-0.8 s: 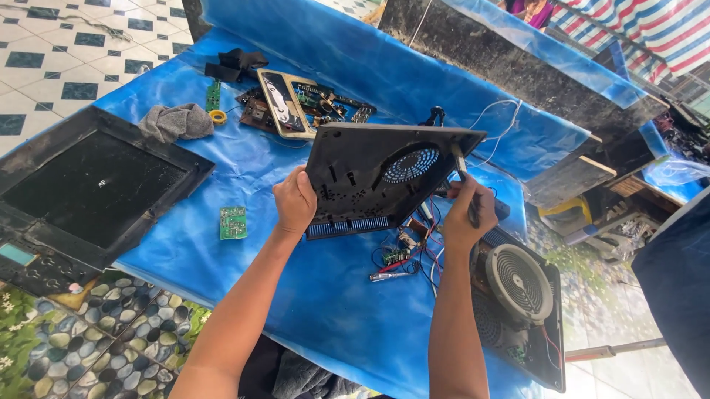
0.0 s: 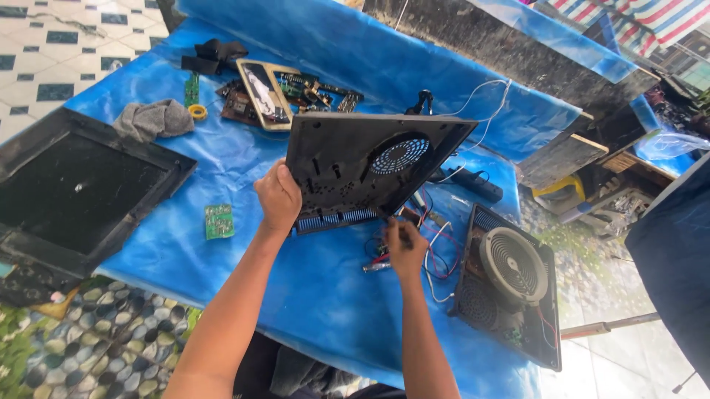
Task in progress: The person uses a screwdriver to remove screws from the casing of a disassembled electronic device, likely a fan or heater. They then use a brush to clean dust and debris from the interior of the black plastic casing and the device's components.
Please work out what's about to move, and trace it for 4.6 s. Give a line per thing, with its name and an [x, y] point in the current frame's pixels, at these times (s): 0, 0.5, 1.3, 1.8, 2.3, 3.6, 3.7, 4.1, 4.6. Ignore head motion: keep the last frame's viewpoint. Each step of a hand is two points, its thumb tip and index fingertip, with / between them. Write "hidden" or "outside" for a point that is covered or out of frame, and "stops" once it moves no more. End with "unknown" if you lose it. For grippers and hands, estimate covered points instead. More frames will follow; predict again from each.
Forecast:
black plastic casing with round vent: [369, 168] [368, 159] [367, 158] [368, 155] [366, 152] [369, 159] stops
black-handled paintbrush: [401, 231] [391, 225] [369, 213] [358, 220] [364, 207] [368, 210] [364, 216] [344, 210] [327, 218]
right hand: [397, 217]/[390, 224] [387, 210]/[376, 216] [366, 209]/[356, 213] [358, 210]/[351, 220] [364, 202]/[356, 215] [363, 207]/[359, 209] [361, 209]/[356, 210] [338, 214]/[334, 210] [319, 219]/[316, 217]

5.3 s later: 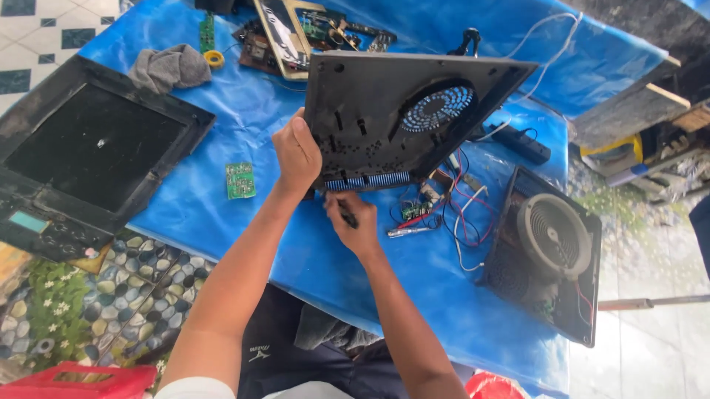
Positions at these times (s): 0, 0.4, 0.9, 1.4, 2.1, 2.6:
black plastic casing with round vent: [405, 120] [399, 124] [399, 132] [392, 126] [395, 130] [406, 143]
black-handled paintbrush: [343, 208] [357, 207] [399, 194] [422, 198] [431, 213] [427, 226]
left hand: [291, 124]/[317, 144] [294, 121]/[314, 145] [295, 123]/[316, 147] [293, 123]/[316, 145] [295, 127]/[318, 148] [309, 152]/[318, 162]
right hand: [330, 199]/[325, 204] [350, 198]/[346, 205] [396, 188]/[388, 188] [410, 186]/[405, 189] [417, 217]/[430, 204] [465, 213]/[468, 192]

